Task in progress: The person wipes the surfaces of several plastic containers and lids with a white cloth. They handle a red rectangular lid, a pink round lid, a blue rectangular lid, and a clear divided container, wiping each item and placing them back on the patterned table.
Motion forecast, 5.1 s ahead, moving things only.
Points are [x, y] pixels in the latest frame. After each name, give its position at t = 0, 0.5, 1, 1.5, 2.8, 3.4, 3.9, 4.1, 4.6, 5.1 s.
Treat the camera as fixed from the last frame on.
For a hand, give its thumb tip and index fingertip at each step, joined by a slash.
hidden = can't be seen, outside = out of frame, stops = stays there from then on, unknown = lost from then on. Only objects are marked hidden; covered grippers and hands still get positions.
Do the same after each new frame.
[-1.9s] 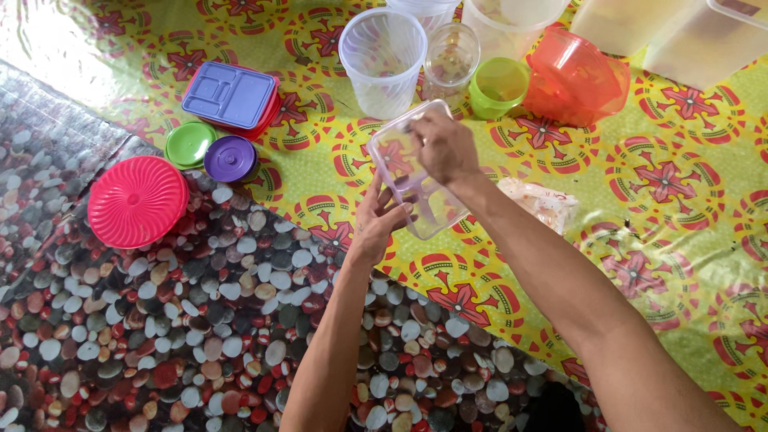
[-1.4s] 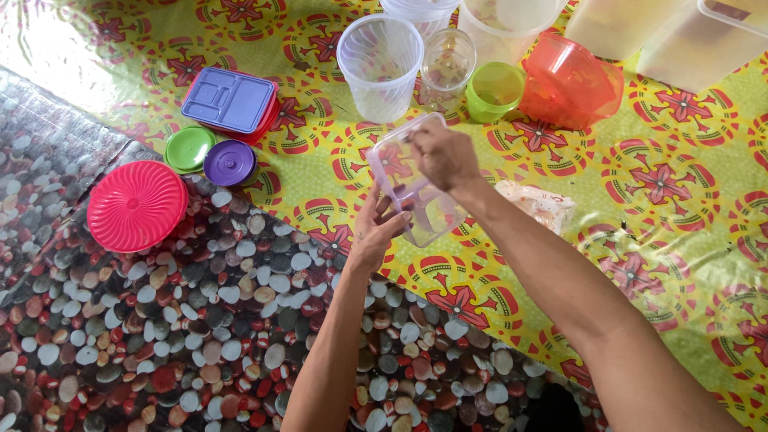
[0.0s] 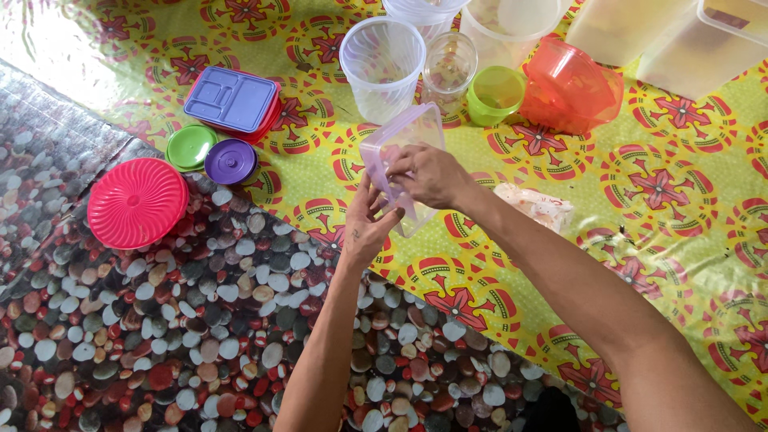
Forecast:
clear divided plastic container: [404, 169] [404, 162] [402, 158] [405, 159] [402, 160] [405, 215] [418, 222] [421, 216] [421, 215] [421, 223]
small white cloth: [397, 178] [400, 175] [403, 172] hidden [414, 147] [405, 175] [408, 168] [397, 184] [402, 185] [410, 169]
left hand: [401, 211]/[372, 164] [400, 209]/[368, 164] [399, 207]/[369, 162] [399, 207]/[367, 164] [395, 208]/[365, 161] [369, 196]/[379, 179] [389, 200]/[398, 181] [387, 196]/[396, 177] [391, 194]/[400, 180] [393, 199]/[398, 184]
right hand: [396, 180]/[391, 175] [400, 187]/[393, 178] [408, 176]/[402, 167] [408, 183]/[403, 175] [416, 150]/[414, 145] [411, 180]/[403, 170] [409, 173]/[407, 169] [402, 190]/[398, 185] [404, 186]/[400, 180] [411, 173]/[412, 168]

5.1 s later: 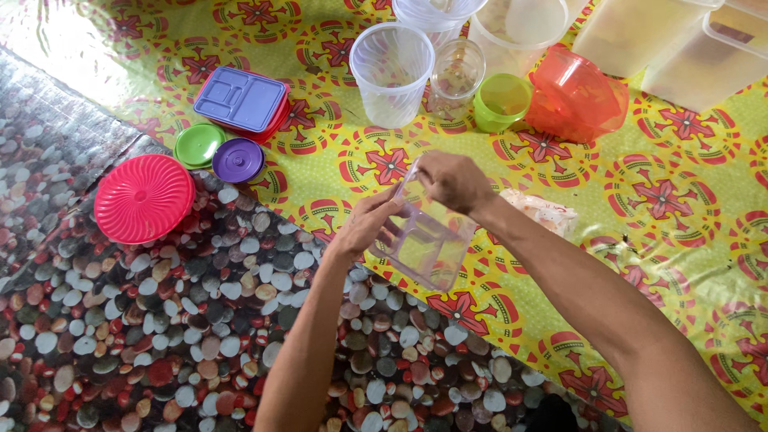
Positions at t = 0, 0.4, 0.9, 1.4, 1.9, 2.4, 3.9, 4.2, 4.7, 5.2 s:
clear divided plastic container: [425, 226] [400, 219] [399, 219] [398, 198] [395, 191] [395, 194] [407, 179] [415, 196] [424, 191] [416, 192]
small white cloth: [415, 172] [416, 174] [417, 180] [417, 167] [411, 166] [411, 172] [417, 180] [430, 151] [396, 174] [399, 170]
left hand: [398, 201]/[403, 186] [398, 184]/[406, 185] [409, 185]/[412, 186] [406, 164]/[394, 145] [398, 160]/[390, 136] [392, 164]/[385, 145] [391, 194]/[368, 154] [398, 220]/[376, 191] [420, 230]/[393, 193] [424, 235]/[396, 194]
right hand: [417, 175]/[418, 171] [428, 184]/[420, 174] [422, 191]/[427, 185] [427, 174]/[427, 169] [426, 174]/[424, 167] [425, 181]/[424, 175] [427, 179]/[420, 176] [435, 158]/[434, 153] [400, 177]/[400, 171] [410, 153]/[414, 153]

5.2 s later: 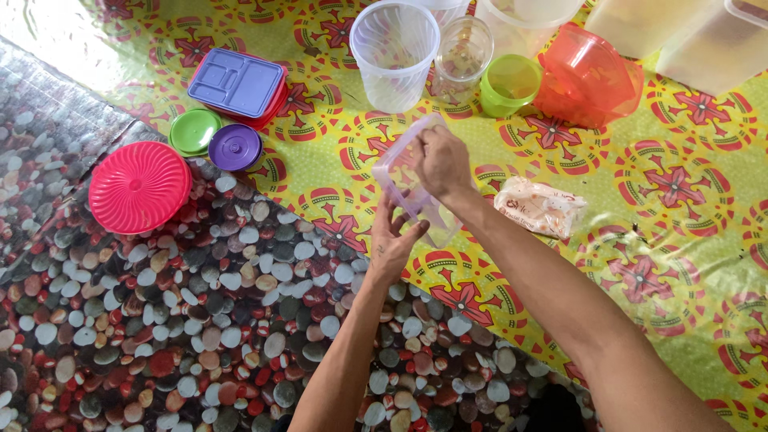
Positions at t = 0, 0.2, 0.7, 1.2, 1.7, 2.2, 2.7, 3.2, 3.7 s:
clear divided plastic container: [418, 180] [417, 173] [422, 172] [421, 169] [417, 171] [406, 165] [395, 160] stops
small white cloth: [399, 157] [400, 155] [388, 160] [391, 146] [381, 156] [377, 150] [380, 155] stops
left hand: [426, 225]/[396, 183] [415, 218]/[384, 176] [417, 215]/[387, 171] [413, 213]/[384, 171] [402, 217]/[375, 173] [394, 212]/[367, 167] [390, 212]/[360, 164] [394, 212]/[363, 164] [397, 208]/[364, 159]
right hand: [412, 140]/[415, 140] [402, 164]/[407, 165] [394, 164]/[390, 158] [389, 149]/[386, 142] [375, 155]/[371, 151] [375, 164]/[371, 158] [385, 173]/[381, 166] stops

